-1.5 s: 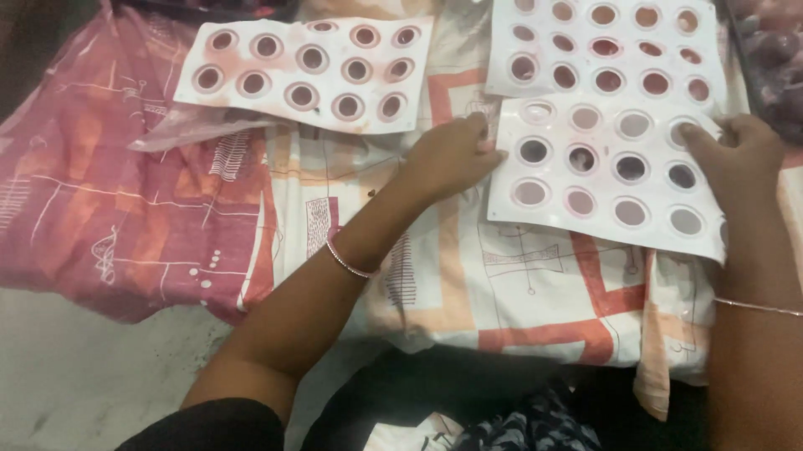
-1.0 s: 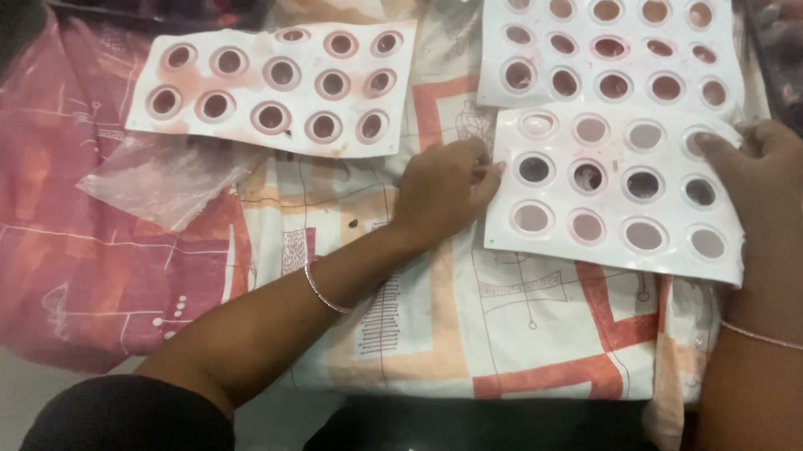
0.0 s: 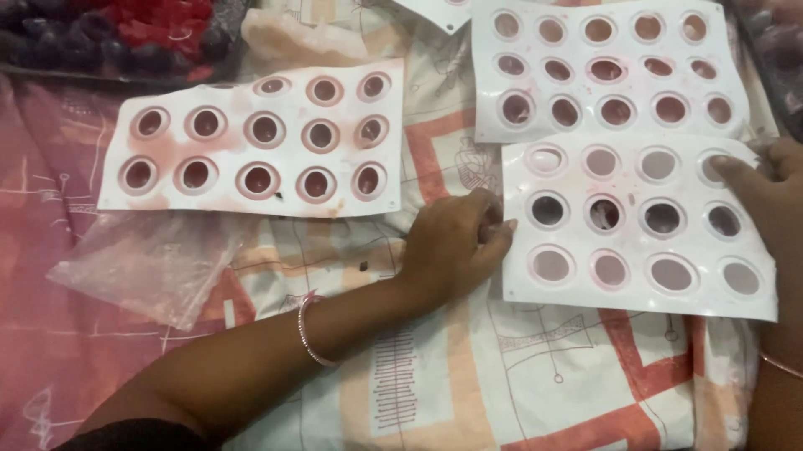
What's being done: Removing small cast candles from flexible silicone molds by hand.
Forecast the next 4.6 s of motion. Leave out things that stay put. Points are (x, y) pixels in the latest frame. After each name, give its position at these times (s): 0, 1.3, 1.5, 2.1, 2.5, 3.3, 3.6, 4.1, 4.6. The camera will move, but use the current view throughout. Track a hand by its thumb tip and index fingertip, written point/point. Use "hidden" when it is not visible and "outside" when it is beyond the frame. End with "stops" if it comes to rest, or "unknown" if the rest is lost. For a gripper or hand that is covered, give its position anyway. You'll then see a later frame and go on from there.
white silicone mold with purple candles: (646, 223) (647, 220) (643, 235) (555, 249) (533, 244) (541, 252) (530, 246) (568, 254) (575, 263)
small purple round candle: (547, 210) (547, 210) (547, 210) (444, 225) (439, 236) (429, 233) (436, 246) (509, 260) (523, 265)
small purple round candle: (724, 220) (724, 220) (724, 220) (618, 253) (604, 238) (591, 243) stops
wooden toothpick: hidden hidden hidden hidden hidden (432, 234) (463, 239) (574, 224) (592, 251)
left hand: (508, 229)/(493, 221) (510, 257)/(492, 236) (514, 257)/(496, 205) (413, 249)/(405, 250) (515, 178)/(472, 177) (489, 157)/(491, 140) (495, 136)/(493, 108) (480, 282)/(485, 227) (496, 256)/(491, 218)
right hand: (717, 162)/(728, 156) (727, 168)/(735, 166) (725, 180)/(737, 174) (642, 181)/(679, 147) (587, 145)/(593, 137) (374, 346)/(411, 242) (431, 316)/(444, 253) (550, 298)/(553, 251) (512, 290)/(559, 282)

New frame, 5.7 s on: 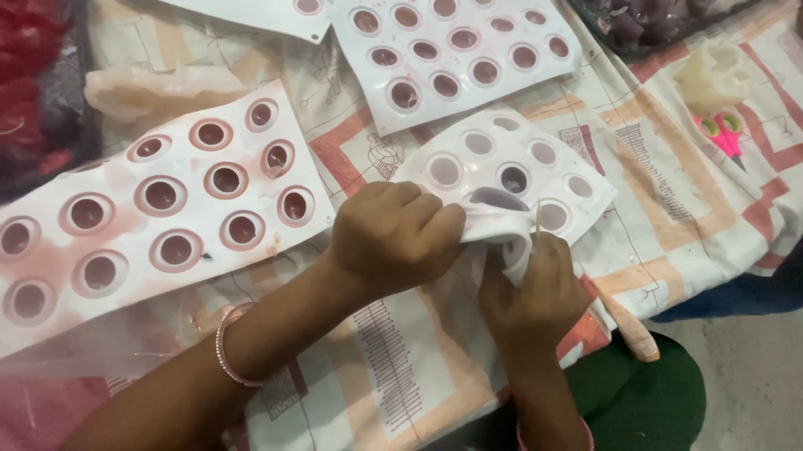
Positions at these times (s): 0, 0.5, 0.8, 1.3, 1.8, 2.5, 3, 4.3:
white silicone mold with purple candles: (504, 200) (508, 198) (515, 206) (507, 216) (509, 220) (503, 220) stops
small purple round candle: (497, 203) (517, 214) (504, 211) (515, 245) (519, 212) (526, 157) (578, 162) (579, 162)
left hand: (454, 221)/(428, 234) (458, 236)/(440, 249) (457, 236)/(435, 238) (453, 223)/(448, 221) (454, 225)/(446, 224) (449, 220)/(442, 213) (442, 212)/(431, 190) (435, 204)/(417, 182)
right hand: (498, 240)/(529, 234) (495, 245)/(524, 265) (475, 272)/(509, 264) (513, 261)/(497, 259) (545, 217)/(511, 217) (522, 235)/(510, 244) (556, 149)/(595, 164) (609, 145)/(596, 140)

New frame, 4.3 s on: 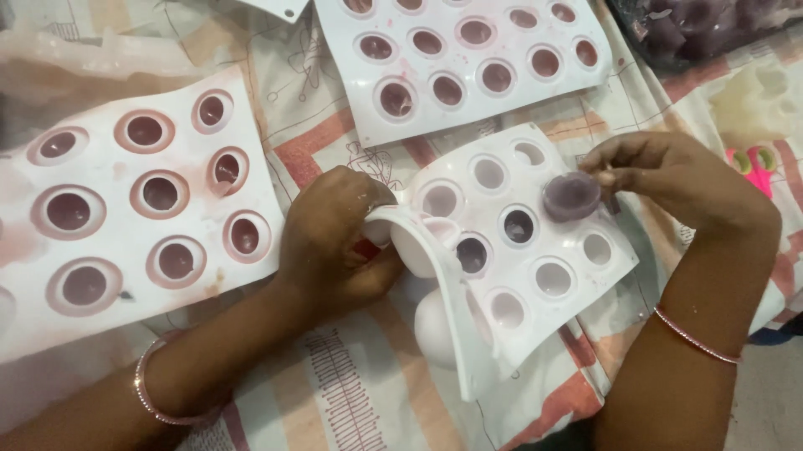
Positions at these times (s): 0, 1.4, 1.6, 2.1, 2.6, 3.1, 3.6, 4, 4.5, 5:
white silicone mold with purple candles: (483, 257) (485, 254) (480, 256) (472, 281) (455, 288) (455, 288) (438, 301) (449, 279) (507, 333) (484, 313)
small purple round candle: (518, 225) (518, 225) (518, 225) (518, 225) (518, 225) (518, 225) (518, 225) (518, 225) (595, 307) (577, 280)
wooden toothpick: hidden (695, 59) (654, 64) (630, 74) (622, 113) (654, 75) (602, 285) (647, 291) (702, 298) hidden
left hand: (406, 240)/(386, 218) (403, 238)/(391, 201) (403, 258)/(381, 212) (478, 387)/(479, 394) (450, 277)/(450, 204) (453, 292)/(460, 244) (445, 292)/(447, 233) (524, 236)/(468, 175) (621, 241)/(605, 199) (642, 289)/(600, 150)
right hand: (604, 175)/(590, 167) (655, 84)/(649, 72) (637, 99)/(627, 84) (615, 103)/(603, 92) (623, 110)/(652, 51) (647, 105)/(653, 83) (580, 276)/(555, 237) (644, 249)/(649, 209) (774, 330)/(715, 245) (596, 303)/(540, 249)

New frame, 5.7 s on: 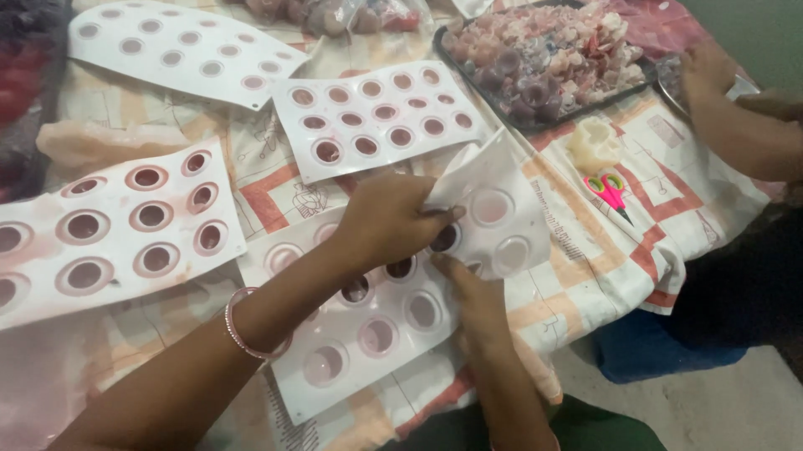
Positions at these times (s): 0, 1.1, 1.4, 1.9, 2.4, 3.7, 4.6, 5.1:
white silicone mold with purple candles: (399, 269) (403, 284) (392, 276) (389, 277) (398, 279) (407, 284) (399, 284) (401, 290)
small purple round candle: (444, 237) (460, 255) (432, 252) (425, 253) (429, 250) (451, 247) (433, 246) (443, 255)
left hand: (460, 213)/(444, 208) (443, 230)/(432, 224) (444, 205)/(429, 192) (437, 210)/(432, 199) (439, 210)/(425, 191) (465, 214)/(446, 218) (448, 227)/(406, 233) (453, 224)/(415, 220)
right hand: (435, 261)/(446, 232) (437, 274)/(451, 241) (424, 278)/(440, 246) (426, 288)/(437, 258) (428, 279)/(442, 247) (444, 291)/(456, 245) (437, 287)/(443, 245) (442, 288)/(452, 244)

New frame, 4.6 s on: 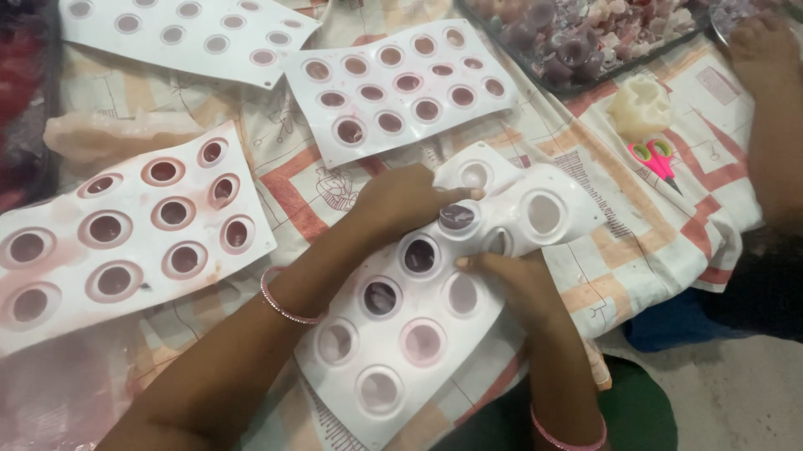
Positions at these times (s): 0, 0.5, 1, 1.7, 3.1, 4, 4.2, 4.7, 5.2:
white silicone mold with purple candles: (424, 261) (427, 267) (437, 262) (423, 250) (419, 263) (416, 275) (417, 274) (420, 272) (430, 256)
small purple round candle: (457, 217) (467, 225) (493, 213) (448, 201) (449, 202) (456, 220) (456, 221) (468, 216) (481, 211)
left hand: (477, 197)/(428, 204) (483, 194)/(438, 190) (488, 182)/(473, 190) (433, 170)/(416, 160) (452, 237)/(464, 170) (455, 241)/(478, 188) (449, 232)/(463, 178) (453, 235)/(493, 193) (484, 221)/(467, 93)
right hand: (466, 263)/(469, 216) (471, 264)/(480, 215) (490, 252)/(496, 227) (469, 247)/(461, 210) (480, 222)/(498, 196) (441, 238)/(484, 178) (445, 234)/(484, 184) (452, 247)/(493, 195) (471, 216)/(514, 206)

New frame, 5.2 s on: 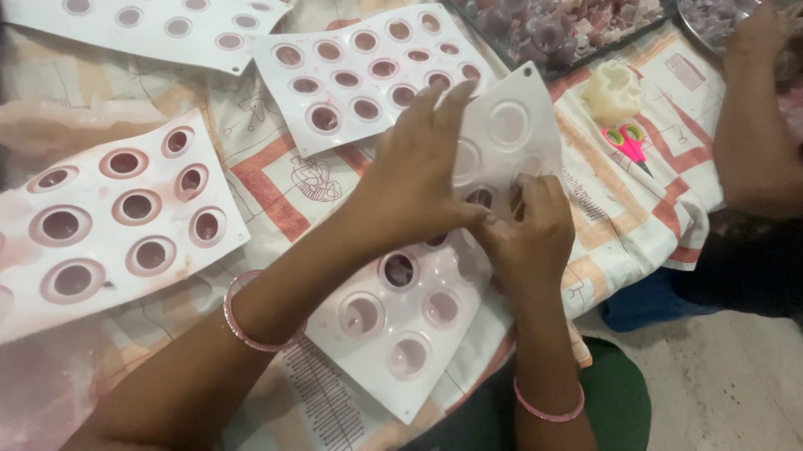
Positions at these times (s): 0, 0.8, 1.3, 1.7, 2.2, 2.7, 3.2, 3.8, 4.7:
white silicone mold with purple candles: (429, 248) (443, 266) (439, 255) (437, 263) stops
small purple round candle: (478, 200) (487, 213) (488, 214) (486, 221) (489, 211) (487, 207) (488, 204) (486, 203) (509, 201)
wooden toothpick: hidden (512, 211) (515, 210) (516, 210) hidden hidden hidden (529, 207) hidden
left hand: (482, 210)/(464, 81) (467, 220)/(474, 195) (461, 232)/(476, 197) (460, 241)/(477, 203) (459, 228)/(471, 196) (459, 233)/(465, 193) (458, 229)/(422, 157) (459, 229)/(463, 195) (463, 229)/(452, 185)
right hand: (467, 207)/(509, 195) (457, 215)/(505, 189) (473, 221)/(502, 202) (490, 223)/(497, 211) (465, 223)/(491, 206) (487, 203)/(478, 208) (505, 193)/(480, 197) (493, 206)/(507, 194) (522, 203)/(512, 192)

